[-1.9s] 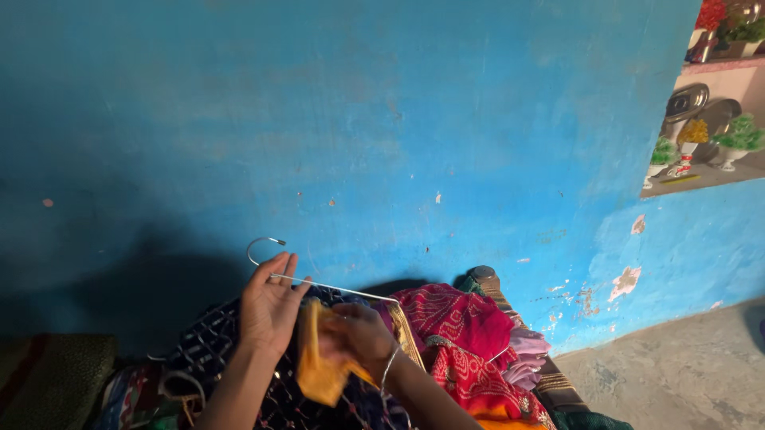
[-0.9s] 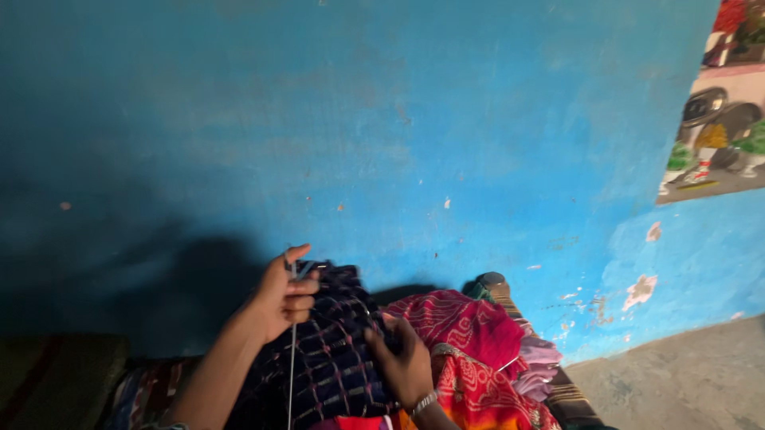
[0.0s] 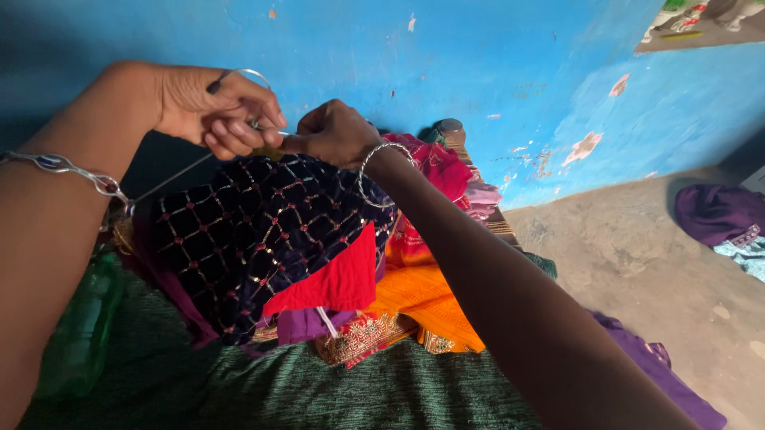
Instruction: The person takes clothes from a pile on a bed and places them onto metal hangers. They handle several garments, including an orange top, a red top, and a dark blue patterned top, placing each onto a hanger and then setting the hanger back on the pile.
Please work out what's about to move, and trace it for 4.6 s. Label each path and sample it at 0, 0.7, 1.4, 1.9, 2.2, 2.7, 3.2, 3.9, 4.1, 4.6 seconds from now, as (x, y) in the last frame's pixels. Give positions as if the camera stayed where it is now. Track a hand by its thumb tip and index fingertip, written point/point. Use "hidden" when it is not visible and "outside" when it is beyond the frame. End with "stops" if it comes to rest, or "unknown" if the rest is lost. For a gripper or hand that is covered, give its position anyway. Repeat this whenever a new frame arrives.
metal wire hanger: (245, 137) (276, 76) (266, 52) (276, 66) (292, 74) (334, 80) (314, 89) (303, 100) (256, 119) outside
dark blue patterned top: (269, 227) (288, 195) (275, 164) (275, 176) (288, 176) (316, 176) (304, 189) (317, 200) (303, 224) (99, 332)
red garment: (335, 281) (335, 278) (308, 253) (292, 263) (304, 267) (294, 249) (308, 268) (328, 297) (315, 335) outside
purple blouse with gold ties: hidden (434, 291) (431, 294) (426, 300) (405, 294) (357, 293) (343, 293) (459, 300) (441, 320) (288, 429)
purple sari with gold border: (239, 322) (320, 335) (294, 303) (286, 306) (288, 306) hidden hidden (296, 322) (290, 354) (240, 391)
left hand: (279, 123)/(266, 146) (142, 108)/(137, 118) (369, 292)/(358, 281) (400, 282)/(387, 268) (396, 267)/(392, 259) (260, 290)/(263, 293) (260, 291)/(255, 257) (252, 201)/(252, 196) (259, 206)/(244, 192) (56, 299)/(26, 274)
right hand: (280, 148)/(318, 159) (308, 105)/(336, 116) (300, 67)/(307, 91) (303, 78)/(309, 92) (320, 90)/(321, 101) (359, 95)/(359, 106) (343, 105)/(345, 118) (334, 115)/(335, 128) (286, 127)/(293, 138) outside/(19, 224)

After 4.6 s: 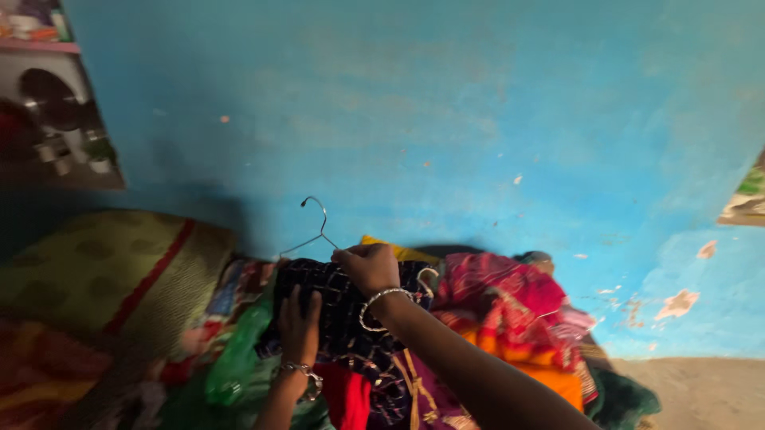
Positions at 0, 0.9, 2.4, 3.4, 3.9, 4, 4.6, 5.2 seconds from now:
metal wire hanger: (323, 241) outside (457, 404) stops
dark blue patterned top: (347, 313) (428, 388) (428, 402) stops
red garment: (347, 394) (390, 416) (395, 420) stops
purple blouse with gold ties: (430, 394) outside outside outside outside outside outside outside
purple sari with gold border: (374, 397) (307, 429) (375, 412) stops
left hand: (318, 295)/(296, 282) outside outside outside outside outside outside outside
right hand: (339, 248)/(342, 253) (471, 425)/(476, 428) outside outside outside outside outside outside

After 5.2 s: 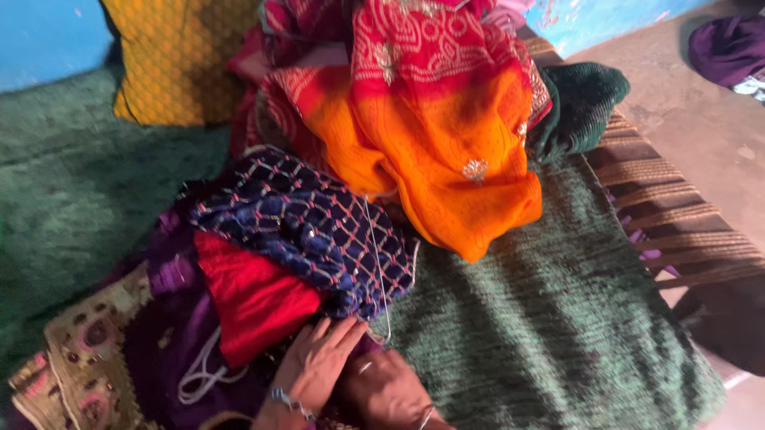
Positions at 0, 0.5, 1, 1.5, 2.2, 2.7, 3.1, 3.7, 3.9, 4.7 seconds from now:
metal wire hanger: (365, 209) (365, 209) (365, 209) (365, 209) (365, 209) (246, 225) (219, 241) (227, 247) (227, 245) (234, 238)
purple blouse with gold ties: (341, 394) (342, 403) (324, 399) (267, 373) (340, 388) (351, 408) (344, 401) (360, 400) (356, 398) (348, 396)
left hand: (342, 353)/(362, 321) (337, 340)/(346, 320) (287, 396)/(284, 383) (219, 333)/(225, 309) (349, 331)/(348, 320) (345, 357)/(342, 336) (340, 318)/(338, 331) (321, 337)/(308, 327) (322, 332)/(312, 321) (338, 331)/(332, 318)
right hand: (349, 394)/(343, 378) (365, 381)/(371, 373) (354, 374)/(369, 336) (388, 399)/(391, 393) (406, 327)/(403, 318) (374, 341)/(356, 338) (342, 342)/(348, 335) (349, 354)/(359, 330) (353, 356)/(360, 330) (365, 328)/(359, 354)

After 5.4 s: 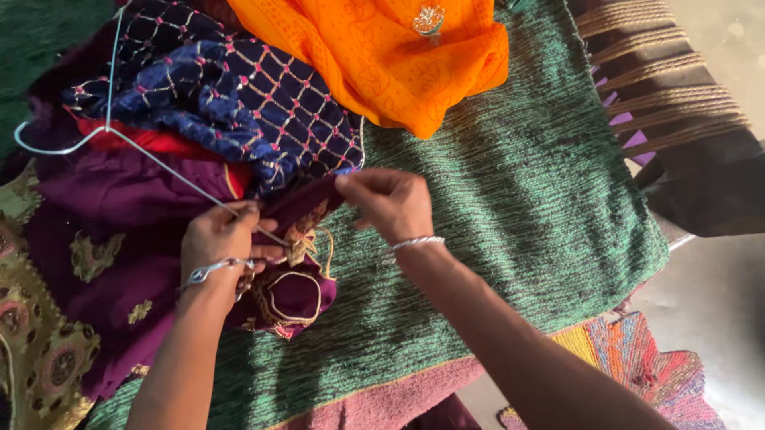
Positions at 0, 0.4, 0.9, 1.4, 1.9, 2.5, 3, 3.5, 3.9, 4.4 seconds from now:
metal wire hanger: (117, 130) (101, 128) (86, 126) (56, 142) (36, 117) (71, 123) outside outside outside outside
red garment: (173, 146) (173, 146) (173, 146) (173, 146) (173, 146) (173, 146) (227, 161) (210, 155) (166, 157) (165, 165)
purple blouse with gold ties: (293, 257) (295, 251) (281, 266) (288, 248) (306, 227) (287, 219) (372, 190) (378, 205) (349, 205) (357, 201)
left hand: (252, 208)/(256, 206) (251, 204)/(254, 203) (260, 221)/(259, 217) (250, 210)/(252, 202) (245, 215)/(239, 215) (238, 224)/(220, 220) (241, 197)/(188, 154) (245, 219)/(206, 141) (212, 236)/(170, 140) (217, 227)/(172, 144)
right hand: (342, 180)/(344, 180) (362, 190)/(369, 180) (286, 261)/(292, 229) (324, 193)/(324, 191) (368, 178)/(380, 147) (319, 217)/(317, 196) (408, 163)/(435, 119) (315, 274)/(307, 253) (371, 246)/(365, 238) (230, 287)/(234, 256)

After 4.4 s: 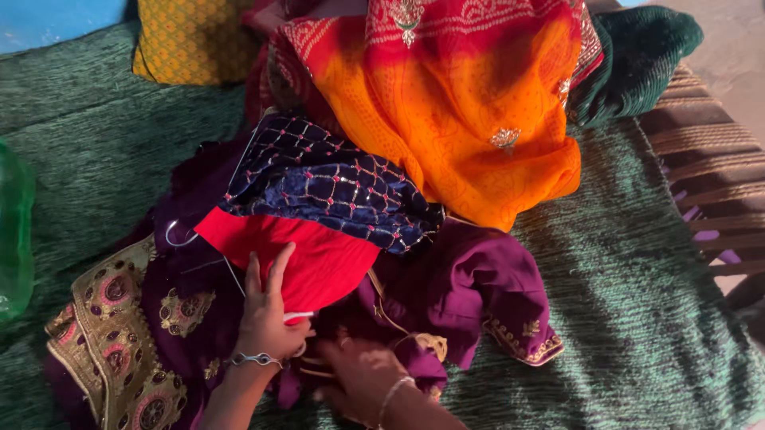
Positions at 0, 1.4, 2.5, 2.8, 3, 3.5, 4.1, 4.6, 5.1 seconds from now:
metal wire hanger: (221, 227) (221, 227) (221, 227) (221, 227) (221, 227) (254, 222) (268, 213) (347, 194) (294, 166)
dark blue patterned top: (329, 189) (329, 189) (329, 189) (329, 189) (329, 189) (329, 189) (311, 177) (296, 168) (272, 155)
red garment: (299, 257) (299, 257) (299, 257) (299, 257) (299, 257) (299, 257) (299, 257) (274, 228) (205, 191)
purple blouse with gold ties: (442, 305) (320, 304) (330, 186) (328, 181) (311, 176) (379, 17) (369, 155) (437, 161) (375, 180)
left hand: (305, 318)/(288, 241) (239, 240)/(272, 239) (283, 101)/(316, 143) (297, 166)/(283, 166) (282, 136)/(281, 129) (277, 262)/(262, 267) (287, 248)/(283, 258) (325, 229)/(320, 224) (332, 222)/(321, 218)
right hand: (314, 384)/(319, 349) (362, 356)/(390, 252) (314, 173)/(342, 74) (262, 237)/(272, 93) (289, 222)/(301, 174) outside (330, 216)/(320, 190) (414, 152)/(428, 139) (321, 221)/(331, 192)

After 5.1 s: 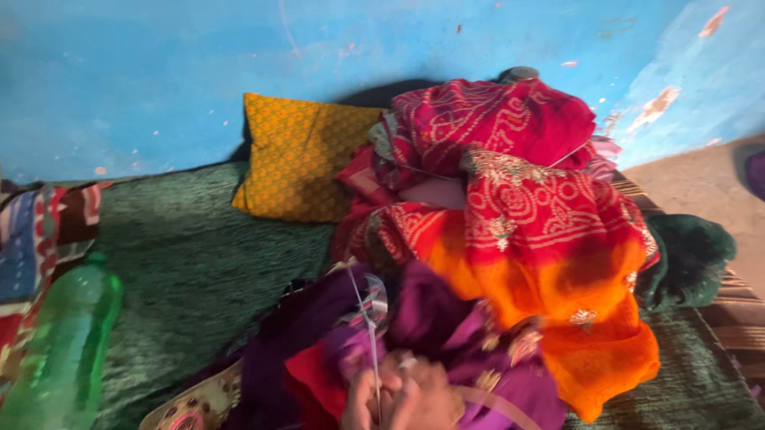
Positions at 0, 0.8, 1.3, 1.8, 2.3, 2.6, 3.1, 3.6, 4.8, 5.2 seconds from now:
metal wire hanger: (371, 325) (316, 357) (334, 374) (292, 364) (311, 347) (337, 329) (319, 351) (376, 342) (220, 177) (156, 247)
dark blue patterned top: (386, 342) (365, 332) (379, 334) (354, 323) (358, 321) (358, 306) (346, 322) (366, 294) hidden hidden
red garment: (313, 376) (300, 408) outside outside outside (316, 410) outside (305, 427) outside hidden
purple blouse with gold ties: (454, 346) (449, 382) (445, 391) (409, 377) (410, 371) (389, 352) (358, 375) (363, 357) (306, 269) (183, 308)
purple sari with gold border: (257, 376) (257, 376) (257, 376) (257, 376) (257, 376) (257, 376) (257, 376) (257, 376) outside hidden
left hand: (402, 386)/(390, 380) (333, 405)/(319, 379) (371, 429)/(364, 420) (356, 424)/(349, 412) (347, 410)/(352, 390) (376, 394)/(330, 356) (331, 406)/(323, 382) (401, 399)/(386, 377) (329, 333)/(303, 290) (280, 347)/(265, 297)
right hand: (396, 389)/(408, 356) outside/(352, 404) (424, 420)/(396, 382) outside/(356, 404) outside/(381, 383) (391, 426)/(367, 372) outside/(326, 404) (374, 403)/(368, 380) (349, 384)/(321, 312) outside/(207, 379)

